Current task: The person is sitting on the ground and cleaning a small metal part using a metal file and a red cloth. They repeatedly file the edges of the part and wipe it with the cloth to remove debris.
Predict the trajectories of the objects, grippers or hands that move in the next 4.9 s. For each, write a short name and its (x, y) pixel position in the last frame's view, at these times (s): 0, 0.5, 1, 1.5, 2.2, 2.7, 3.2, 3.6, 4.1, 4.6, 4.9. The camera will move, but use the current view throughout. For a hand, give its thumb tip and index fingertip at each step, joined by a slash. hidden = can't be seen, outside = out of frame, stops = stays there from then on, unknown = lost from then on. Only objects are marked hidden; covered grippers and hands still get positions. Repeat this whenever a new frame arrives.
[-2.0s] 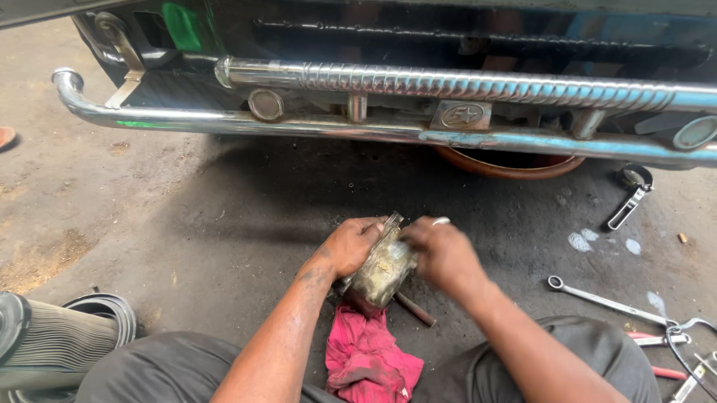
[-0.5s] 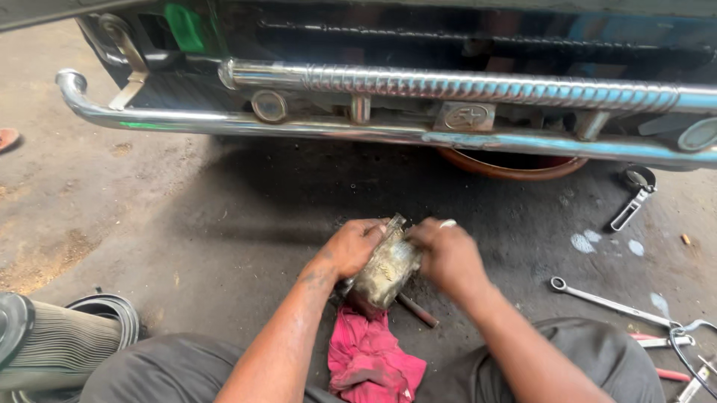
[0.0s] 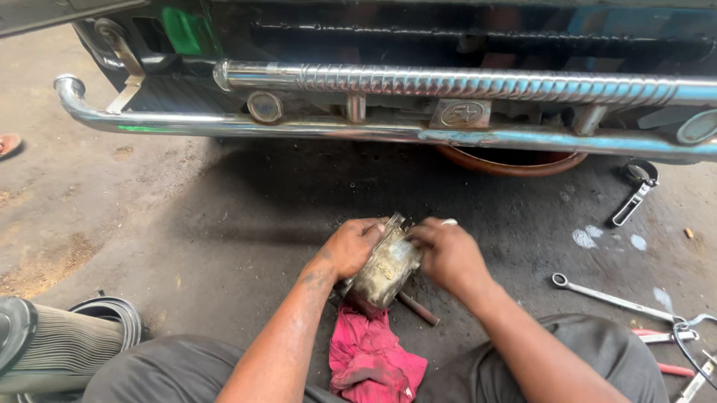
right hand: (425, 255)/(405, 243) (437, 266)/(434, 261) (418, 243)/(421, 233) (404, 242)/(407, 238) (391, 248)/(397, 240) (403, 231)/(407, 226) (397, 235)/(402, 229) (396, 233)/(402, 224) (407, 238)/(412, 230) (417, 242)/(421, 236) (402, 251)/(409, 243)

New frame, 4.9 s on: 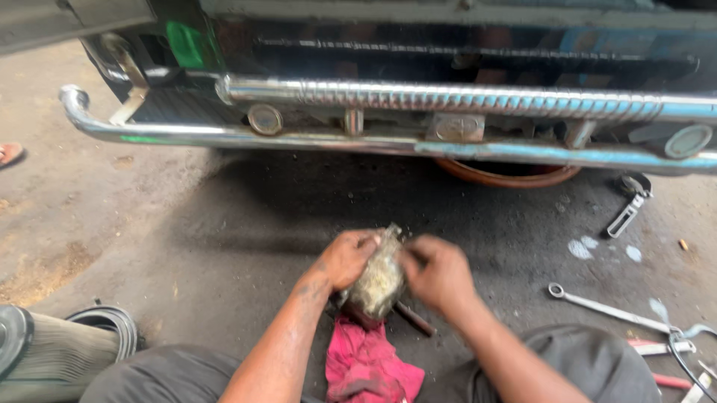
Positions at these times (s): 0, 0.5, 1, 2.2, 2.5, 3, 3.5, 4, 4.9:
small grimy metal housing: (376, 281) (382, 276) (348, 217) (346, 227) (369, 243) (378, 261) (382, 266) (390, 252) (389, 251)
red cloth: (369, 364) (369, 364) (436, 264) (337, 339) (356, 349) stops
brown sandpaper roll: (414, 319) (414, 319) (414, 319) (414, 319) (414, 319) (414, 291) (404, 237) hidden hidden
left hand: (380, 239)/(388, 235) (390, 248)/(388, 221) (338, 204)/(336, 192) (323, 199)/(332, 196) (356, 210)/(365, 213) (370, 223)/(381, 228) (380, 227)/(388, 230) (377, 219)/(384, 225) (373, 212)/(380, 222)
right hand: (398, 261)/(405, 252) (423, 299)/(431, 288) (464, 240)/(435, 215) (363, 324)/(360, 302) (417, 305)/(434, 281) (426, 313)/(434, 286) (430, 246)/(425, 242) (385, 261)/(391, 253) (361, 359)/(390, 249)

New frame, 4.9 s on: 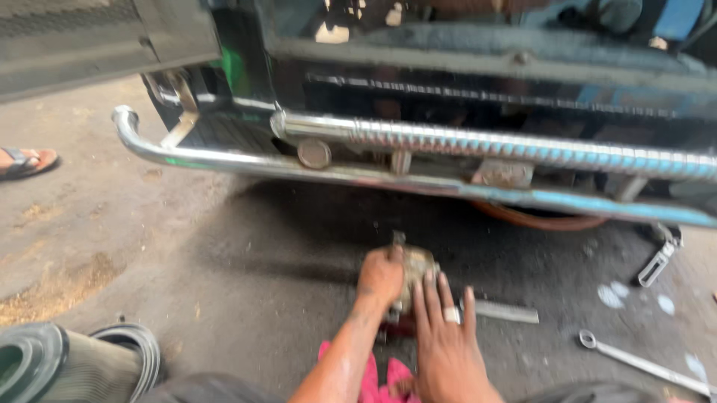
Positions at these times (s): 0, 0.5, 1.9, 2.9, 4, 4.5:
small grimy metal housing: (411, 282) (401, 293) (405, 293) (415, 282) (415, 299) (412, 304)
left hand: (399, 242)/(403, 251) (396, 244)/(403, 251) (400, 250)/(407, 258) (401, 249)/(403, 254) (406, 258)/(409, 262) (409, 256)/(412, 252)
right hand: (385, 395)/(418, 283) (397, 352)/(414, 253) (407, 348)/(420, 246) (415, 303)/(415, 285) (429, 253)/(434, 258) (425, 274)/(429, 273)

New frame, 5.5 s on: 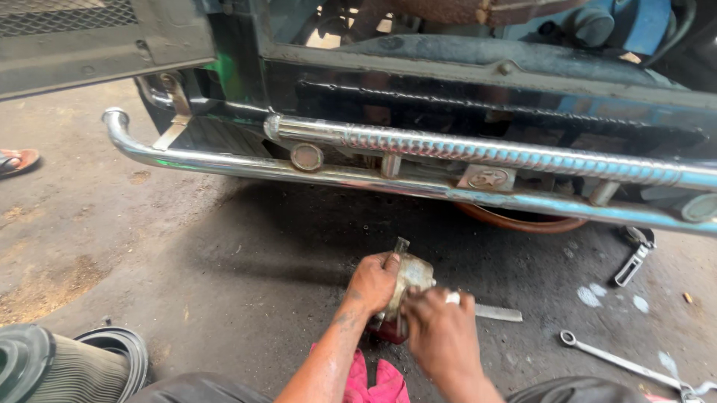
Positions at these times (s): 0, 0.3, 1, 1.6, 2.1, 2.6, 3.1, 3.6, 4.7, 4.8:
small grimy metal housing: (407, 287) (398, 297) (403, 301) (413, 282) (403, 287) (396, 299) stops
right hand: (414, 303)/(410, 292) (410, 291)/(406, 285) (413, 251)/(420, 253) (402, 310)/(402, 294) (414, 299)/(412, 297) (412, 257)/(413, 257) (412, 249)/(413, 249) (405, 259)/(409, 257) (415, 256)/(417, 256) (413, 253)/(418, 254)

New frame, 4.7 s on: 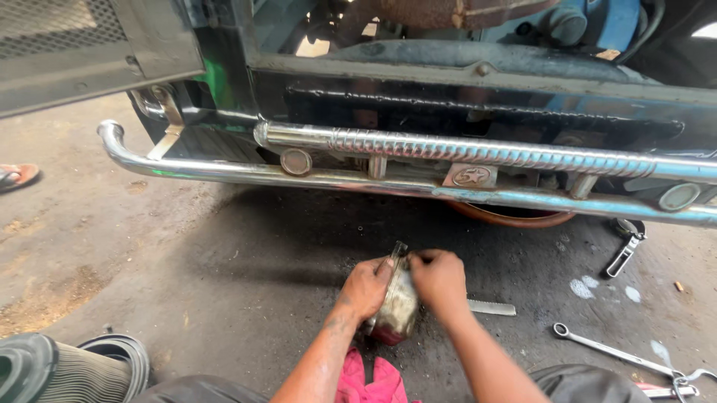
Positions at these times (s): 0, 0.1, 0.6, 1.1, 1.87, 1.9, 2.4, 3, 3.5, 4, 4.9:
small grimy metal housing: (397, 302) (396, 305) (403, 297) (403, 295) (439, 304) (438, 305) (393, 269) (389, 289) (387, 290) (398, 296) (395, 318)
red cloth: (371, 383) (371, 383) (371, 383) (417, 366) (454, 280) (455, 279) (377, 366) (379, 372) stops
brown sandpaper roll: hidden hidden (455, 276) (446, 290) (446, 290) (446, 290) (446, 290) (467, 263) (404, 279) (428, 260) (415, 268)
left hand: (391, 261)/(396, 260) (391, 257)/(393, 256) (392, 257)/(397, 258) (395, 262)/(395, 275) (429, 280)/(422, 294) (428, 280)/(421, 295) (371, 236)/(378, 243) (381, 252)/(385, 265) (385, 252)/(389, 268) (396, 262)/(394, 281) (398, 269)/(399, 284)
right hand: (411, 257)/(413, 257) (409, 254)/(414, 255) (451, 275)/(463, 287) (466, 360)/(444, 339) (455, 251)/(461, 239) (454, 254)/(460, 239) (425, 360)/(410, 345) (449, 269)/(458, 259) (399, 290)/(399, 279) (419, 263)/(422, 253) (407, 285)/(407, 278)

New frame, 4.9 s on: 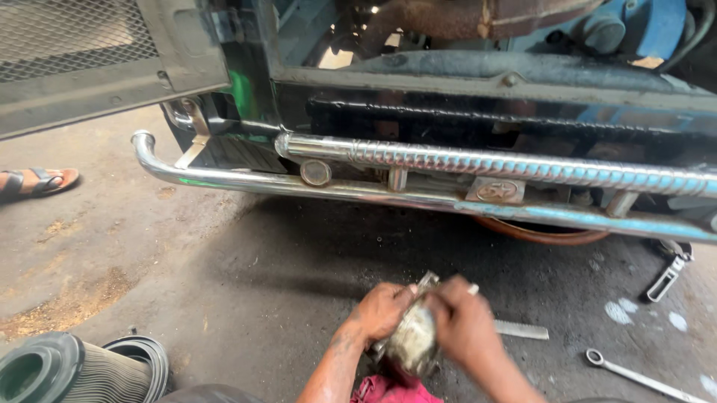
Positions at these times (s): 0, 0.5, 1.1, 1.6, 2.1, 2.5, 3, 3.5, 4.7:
small grimy metal housing: (412, 335) (395, 318) (399, 319) (403, 311) (403, 307) (399, 304) (399, 306) (405, 313) (394, 310)
brown sandpaper roll: (433, 284) (425, 289) (419, 286) (420, 284) (416, 281) hidden hidden hidden hidden
left hand: (416, 284)/(417, 300) (395, 267)/(398, 290) (397, 268)/(399, 288) (385, 263)/(390, 279) (379, 264)/(386, 280) (383, 257)/(387, 274) (382, 259)/(386, 274) (389, 261)/(393, 276) (380, 263)/(392, 283)
right hand: (425, 302)/(425, 295) (425, 290)/(417, 287) (414, 296)/(407, 292) (423, 295)/(414, 291) (415, 286)/(415, 284) (406, 297)/(406, 290) (403, 285)/(405, 283) (413, 306)/(411, 300) (401, 299)/(400, 297)

